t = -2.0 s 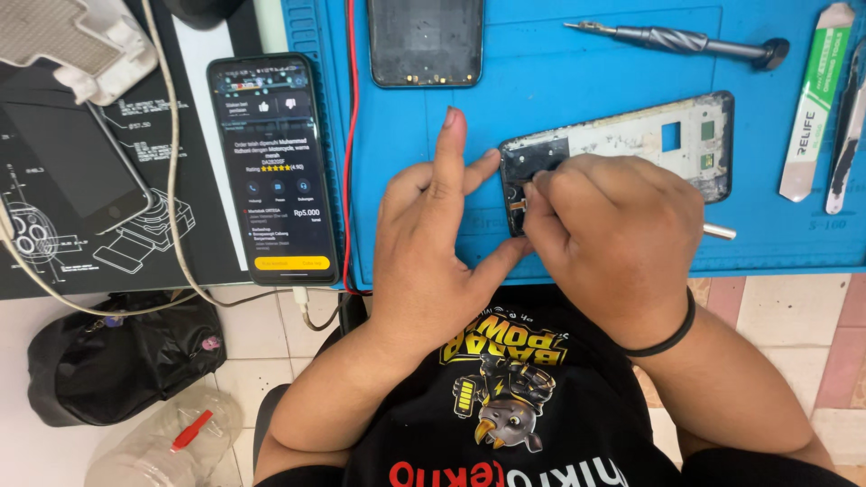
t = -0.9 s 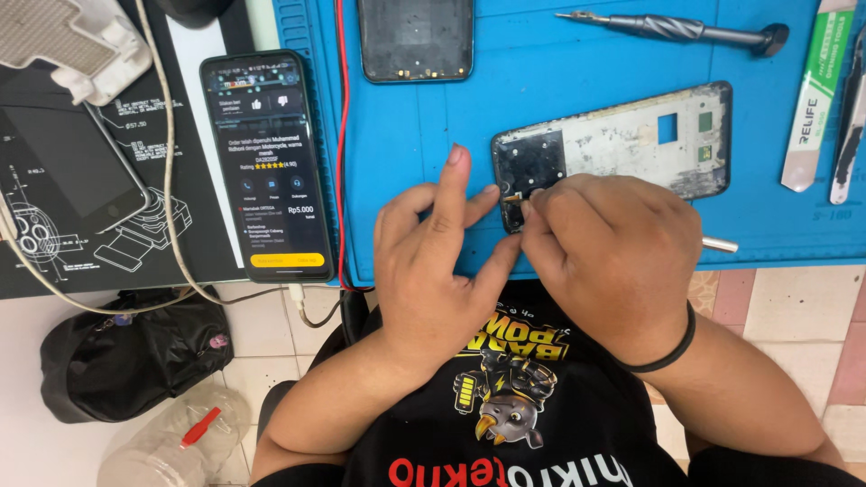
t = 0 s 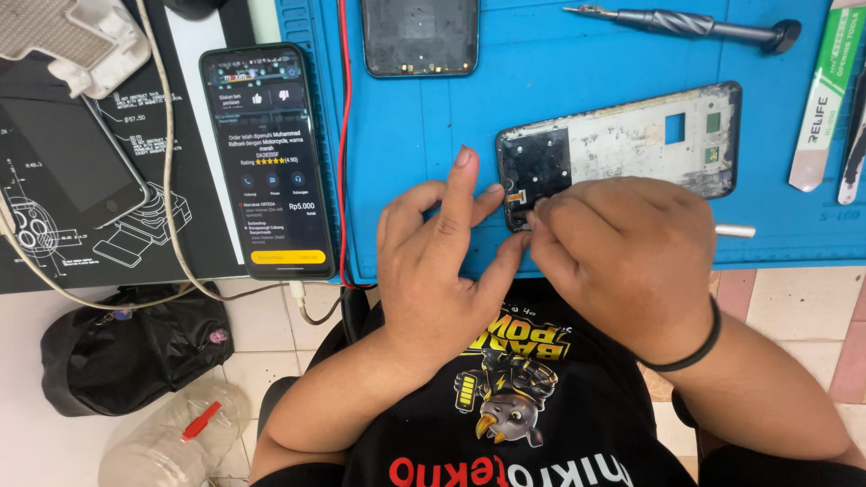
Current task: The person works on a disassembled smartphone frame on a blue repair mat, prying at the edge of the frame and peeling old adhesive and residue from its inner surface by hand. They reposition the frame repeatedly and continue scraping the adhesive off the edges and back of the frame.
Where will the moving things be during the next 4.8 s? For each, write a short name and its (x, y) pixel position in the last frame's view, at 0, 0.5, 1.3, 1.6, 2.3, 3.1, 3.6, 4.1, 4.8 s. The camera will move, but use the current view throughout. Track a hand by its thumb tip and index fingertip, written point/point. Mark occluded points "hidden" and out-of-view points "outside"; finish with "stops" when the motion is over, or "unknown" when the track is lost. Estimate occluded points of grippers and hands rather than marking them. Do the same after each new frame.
disassembled smartphone frame: (618, 154) (619, 157) (616, 154) (617, 154) (619, 158) (624, 162) (629, 168) (625, 172) (626, 175)
silver craft knife: (727, 230) (716, 246) (711, 241) (716, 236) (726, 222) (735, 212) (737, 154) (632, 188) (693, 145)
left hand: (516, 233)/(462, 148) (512, 235)/(454, 145) (511, 234)/(456, 147) (513, 233)/(454, 145) (514, 234)/(463, 150) (516, 236)/(469, 152) (518, 243)/(496, 168) (510, 258)/(522, 219) (513, 251)/(511, 227)
right hand: (527, 210)/(547, 219) (539, 207)/(552, 216) (535, 214)/(551, 222) (537, 207)/(555, 216) (534, 226)/(548, 227) (545, 236)/(556, 231) (554, 234)/(576, 228) (596, 197)/(616, 181) (638, 233)/(648, 108)

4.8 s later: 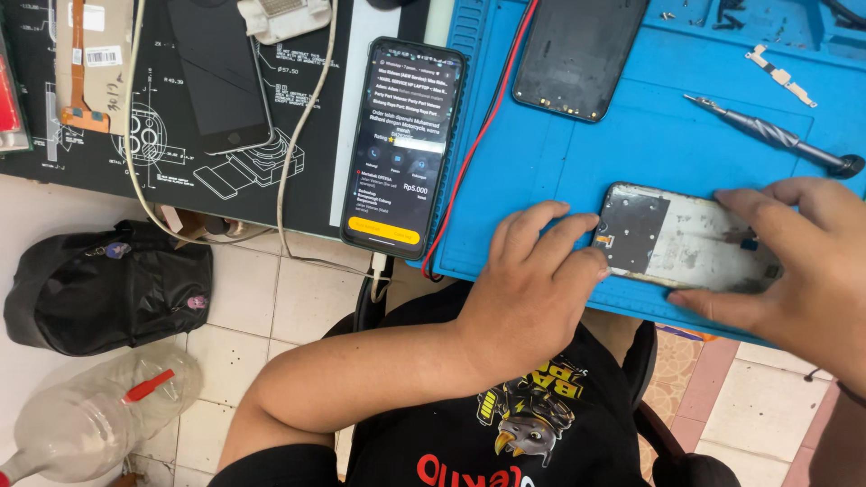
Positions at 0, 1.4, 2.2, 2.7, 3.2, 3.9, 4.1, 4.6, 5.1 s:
disassembled smartphone frame: (697, 245) (693, 222) (687, 221) (687, 221) (687, 221) (687, 221) (687, 221) (691, 222) (684, 225)
silver craft knife: (760, 235) (750, 245) (448, 77) (671, 155) (842, 214) (810, 251) (759, 247) (743, 254) (724, 267)
left hand: (593, 282)/(596, 261) (564, 379)/(529, 375) (503, 213)/(505, 172) (419, 303)/(404, 310) (345, 194)/(352, 196) (370, 205)/(373, 207) (364, 279)/(346, 281) (584, 362)/(542, 330) (577, 388)/(547, 335)
right hand: (688, 299)/(729, 194) (650, 262)/(760, 218) (452, 82)/(401, 29) (686, 153)/(689, 91) (778, 206)/(816, 176) (720, 248)/(768, 189) (672, 276)/(767, 193) (658, 283)/(757, 199) (637, 277)/(746, 205)

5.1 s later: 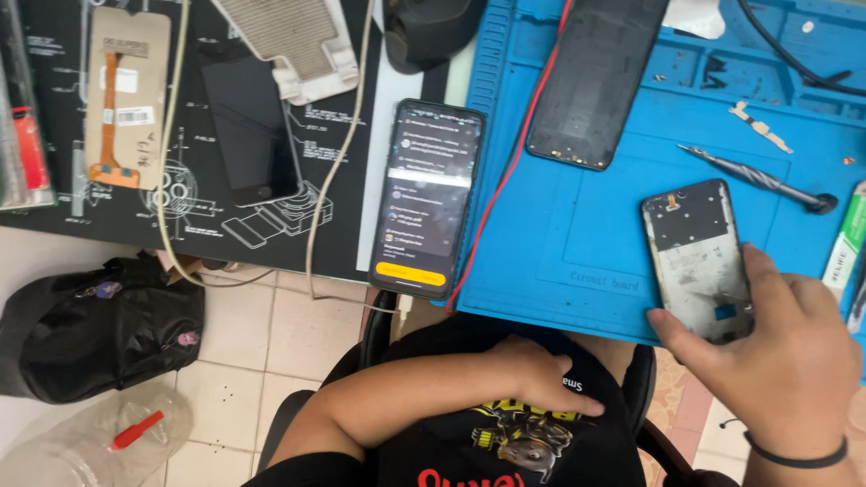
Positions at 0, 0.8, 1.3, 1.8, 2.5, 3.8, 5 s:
disassembled smartphone frame: (700, 266) (728, 262) (731, 254) (732, 254) (732, 264) (733, 272) (723, 275)
silver craft knife: (741, 306) (865, 271) outside outside outside outside (861, 327)
left hand: (603, 420)/(563, 366) (682, 257)/(665, 157) (675, 252)/(672, 150) (677, 249)/(668, 143) (685, 265)/(679, 167) (688, 281)/(684, 191) (687, 355)/(696, 233)
right hand: (659, 315)/(756, 250) (696, 206)/(716, 209) (695, 212)/(713, 205) (700, 209)/(723, 206) (695, 231)/(724, 230) (699, 247)/(727, 258) (693, 263)/(718, 270)

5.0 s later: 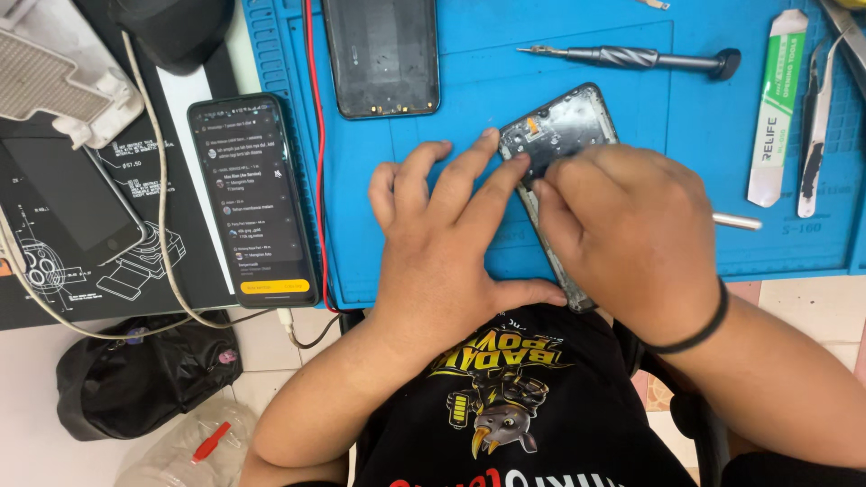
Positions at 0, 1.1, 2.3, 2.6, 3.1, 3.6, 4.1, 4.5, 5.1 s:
silver craft knife: (728, 219) (754, 273) (758, 289) (762, 296) (762, 301) (764, 284) (759, 283) (769, 285) (763, 315)
left hand: (561, 295)/(520, 157) (575, 326)/(540, 175) (588, 312)/(538, 178) (584, 314)/(538, 181) (587, 311)/(537, 182) (589, 313)/(540, 180) (590, 315)/(540, 182) (589, 314)/(541, 180) (582, 311)/(542, 182)
right hand: (539, 190)/(562, 192) (558, 228)/(575, 233) (568, 248)/(586, 253) (569, 254)/(586, 258) (575, 258)/(593, 264) (575, 252)/(595, 256) (576, 249)/(593, 251) (573, 255)/(597, 262) (581, 264)/(601, 270)

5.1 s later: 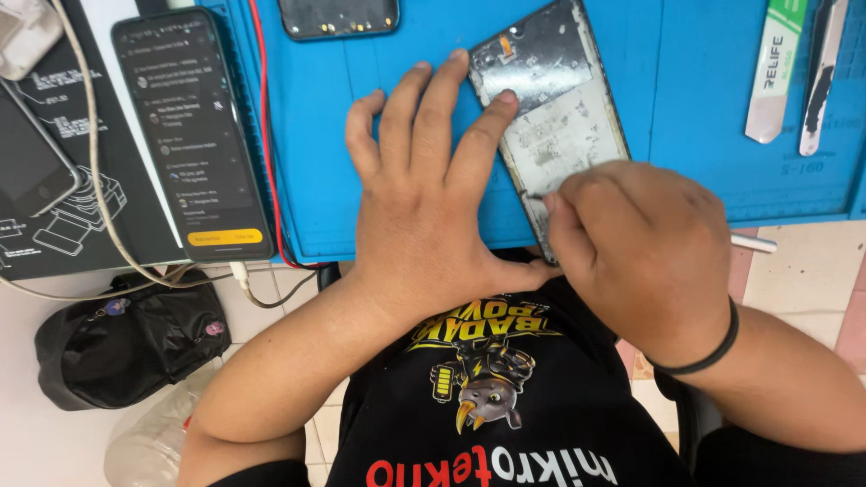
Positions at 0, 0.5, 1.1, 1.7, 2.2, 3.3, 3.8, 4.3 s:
silver craft knife: (746, 242) (741, 234) (742, 227) (746, 225) (755, 249) (742, 268) (756, 255) (763, 269)
right hand: (548, 198)/(570, 201) (545, 196)/(562, 199) (544, 195)/(560, 197) (548, 203)/(569, 204) (547, 212)/(567, 212) (543, 235)/(556, 234) (561, 227)/(579, 225) (560, 238)/(579, 240)

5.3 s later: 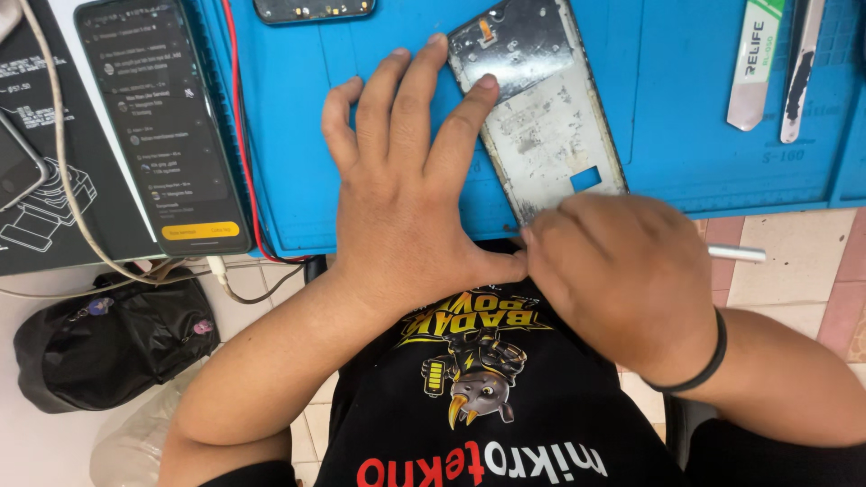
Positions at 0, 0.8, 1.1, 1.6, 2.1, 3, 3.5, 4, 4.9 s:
silver craft knife: (727, 252) (757, 247) (761, 264) (745, 244) (758, 250) (765, 273) (763, 253) (733, 257) (601, 252)
left hand: (525, 239)/(487, 84) (530, 243)/(484, 88) (531, 245)/(489, 88) (528, 238)/(486, 86) (529, 241)/(485, 88) (532, 250)/(486, 87) (530, 251)/(486, 87) (525, 238)/(481, 90) (504, 249)/(486, 205)
right hand: (535, 237)/(552, 233) (549, 239)/(563, 236) (550, 246)/(566, 239) (548, 229)/(573, 230) (548, 241)/(565, 236) (556, 257)/(565, 248) (562, 260)/(569, 249) (535, 229)/(555, 228) (567, 251)/(593, 222)

